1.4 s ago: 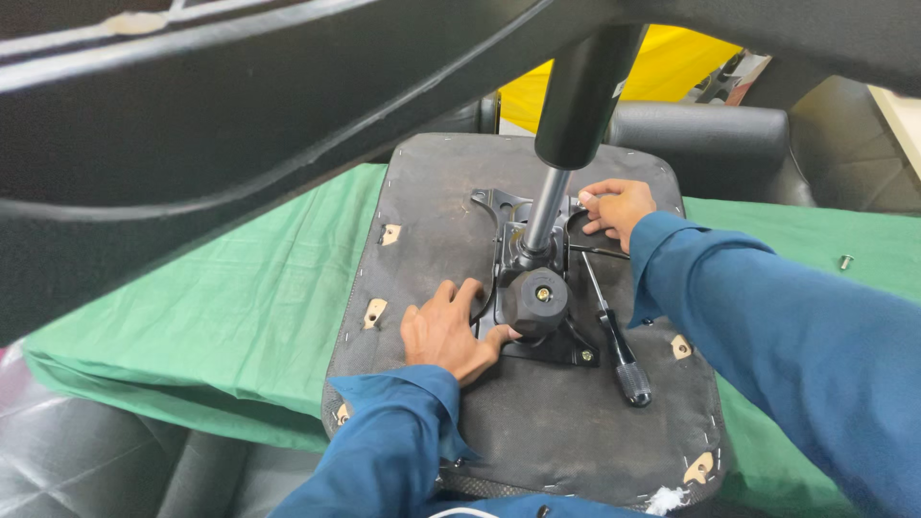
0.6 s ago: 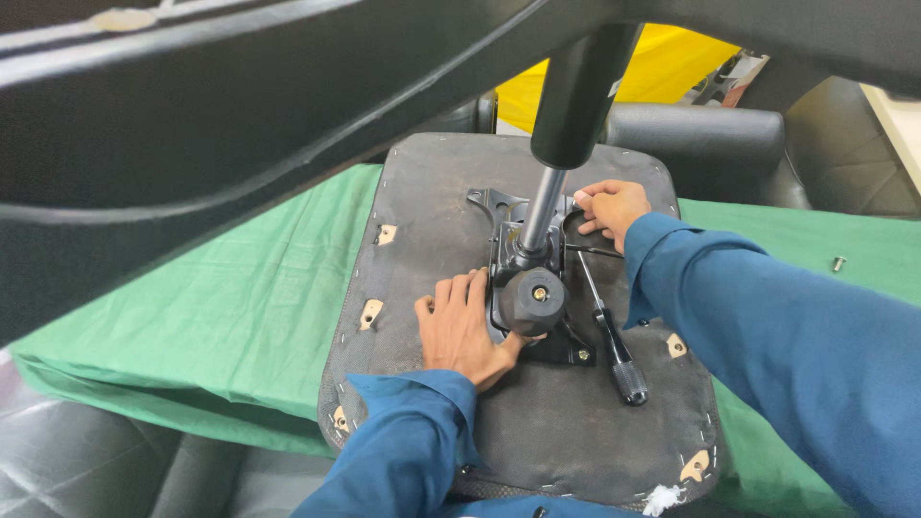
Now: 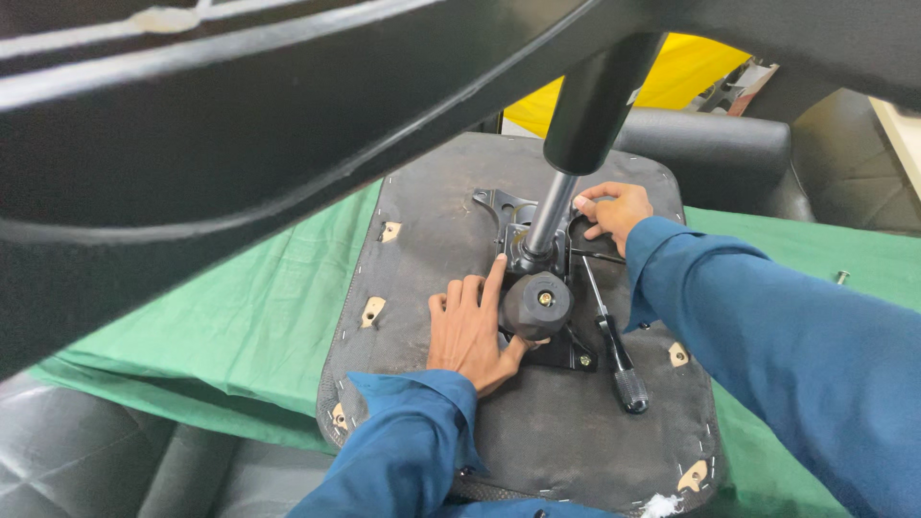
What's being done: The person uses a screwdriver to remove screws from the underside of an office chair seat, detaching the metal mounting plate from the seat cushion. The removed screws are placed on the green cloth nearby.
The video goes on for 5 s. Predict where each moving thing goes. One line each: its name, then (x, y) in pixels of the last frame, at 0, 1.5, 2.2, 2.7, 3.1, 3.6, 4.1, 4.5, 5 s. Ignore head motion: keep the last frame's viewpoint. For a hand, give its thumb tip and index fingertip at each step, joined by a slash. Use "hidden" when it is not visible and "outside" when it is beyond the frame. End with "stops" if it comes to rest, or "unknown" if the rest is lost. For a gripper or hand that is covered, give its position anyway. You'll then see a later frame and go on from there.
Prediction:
black-handled screwdriver: (612, 337) (612, 337) (666, 303) (668, 209) (638, 172) (632, 166) (631, 164) (630, 158) (644, 160)
left hand: (532, 339)/(494, 256) (535, 338)/(508, 282) stops
right hand: (577, 200)/(578, 198) (632, 250)/(638, 246) (676, 312)/(715, 280) (675, 191)/(724, 156) (642, 158)/(679, 122) (633, 153)/(665, 114) (626, 150)/(653, 111) (629, 139)/(661, 102) (654, 142)/(688, 114)

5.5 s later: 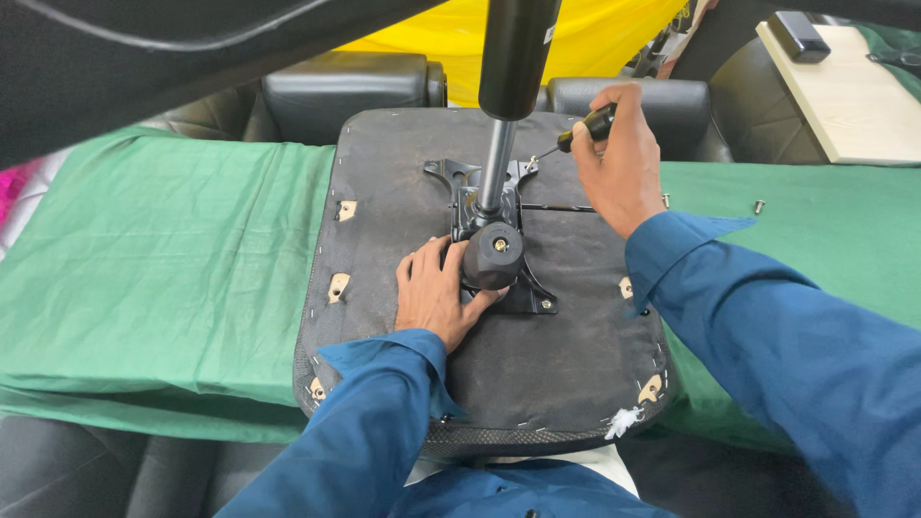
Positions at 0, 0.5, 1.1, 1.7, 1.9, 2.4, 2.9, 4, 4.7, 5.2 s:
black-handled screwdriver: (574, 137) (580, 117) (569, 100) (562, 101) (561, 97) (560, 92) (561, 93) (567, 102) stops
right hand: (577, 126)/(603, 102) (579, 96)/(610, 72) (573, 61)/(591, 34) (567, 68)/(578, 23) (564, 61)/(564, 24) (562, 57)/(570, 17) (560, 60)/(573, 20) (564, 76)/(589, 33) (592, 74)/(603, 37) (583, 83)/(593, 33)

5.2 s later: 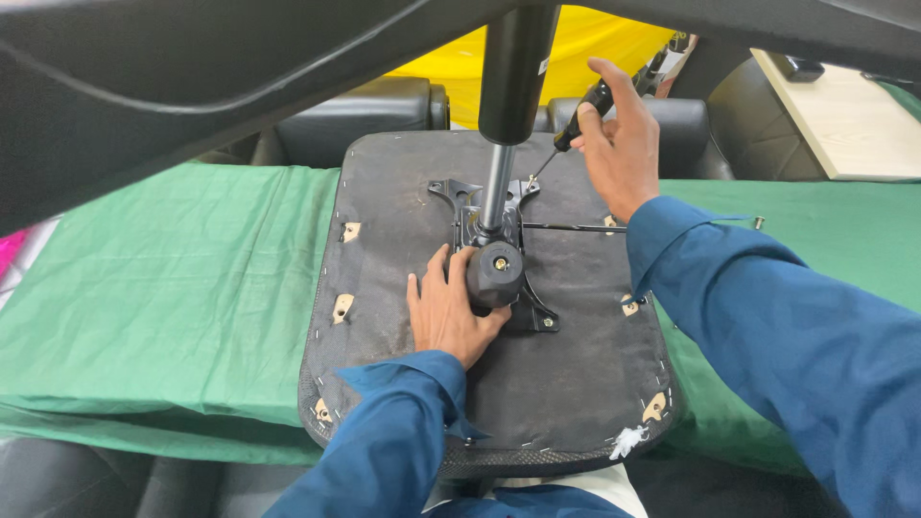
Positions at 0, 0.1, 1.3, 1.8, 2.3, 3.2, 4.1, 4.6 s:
right hand: (581, 109)/(591, 62) (582, 114)/(592, 64) (575, 93)/(579, 54) (585, 95)/(592, 47) (582, 97)/(590, 46) (590, 81)/(594, 40) (589, 91)/(596, 54) (585, 105)/(596, 55)

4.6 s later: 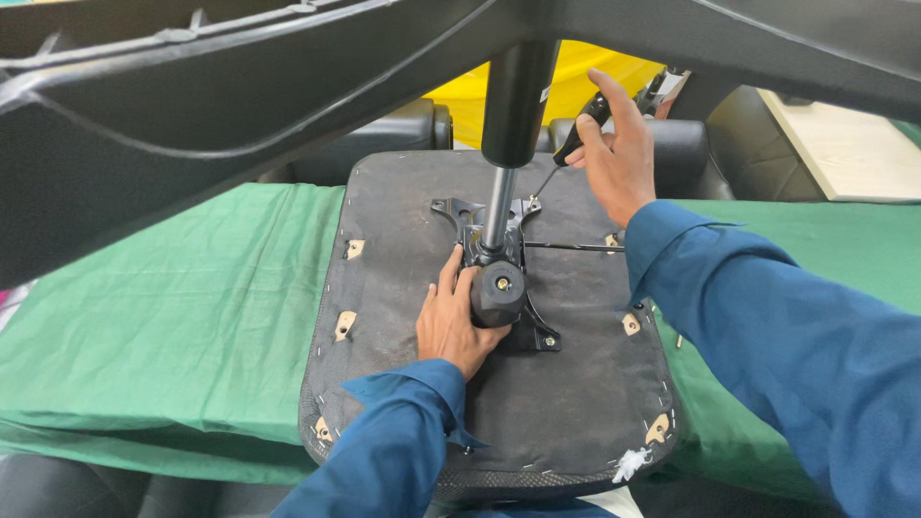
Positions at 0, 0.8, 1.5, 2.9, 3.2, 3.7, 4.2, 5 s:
right hand: (581, 121)/(591, 73) (572, 106)/(574, 84) (594, 108)/(599, 73) (587, 116)/(594, 71) (563, 111)/(572, 81) (588, 105)/(594, 83) (581, 104)/(591, 73) (590, 114)/(591, 77)

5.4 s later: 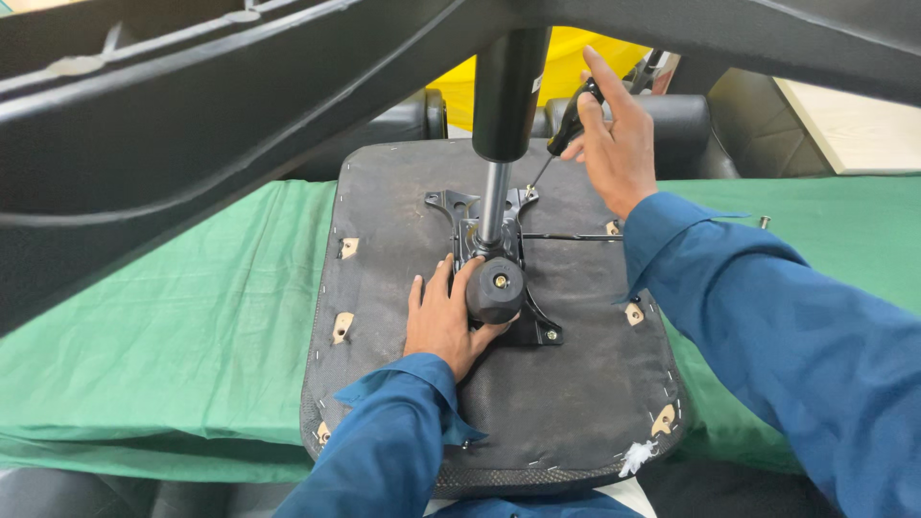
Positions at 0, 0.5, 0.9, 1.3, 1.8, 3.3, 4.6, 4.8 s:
right hand: (583, 102)/(585, 57) (601, 105)/(606, 64) (579, 96)/(589, 51) (566, 103)/(584, 57) (574, 98)/(580, 62) (581, 97)/(591, 56) (567, 92)/(573, 57) (579, 102)/(584, 59)

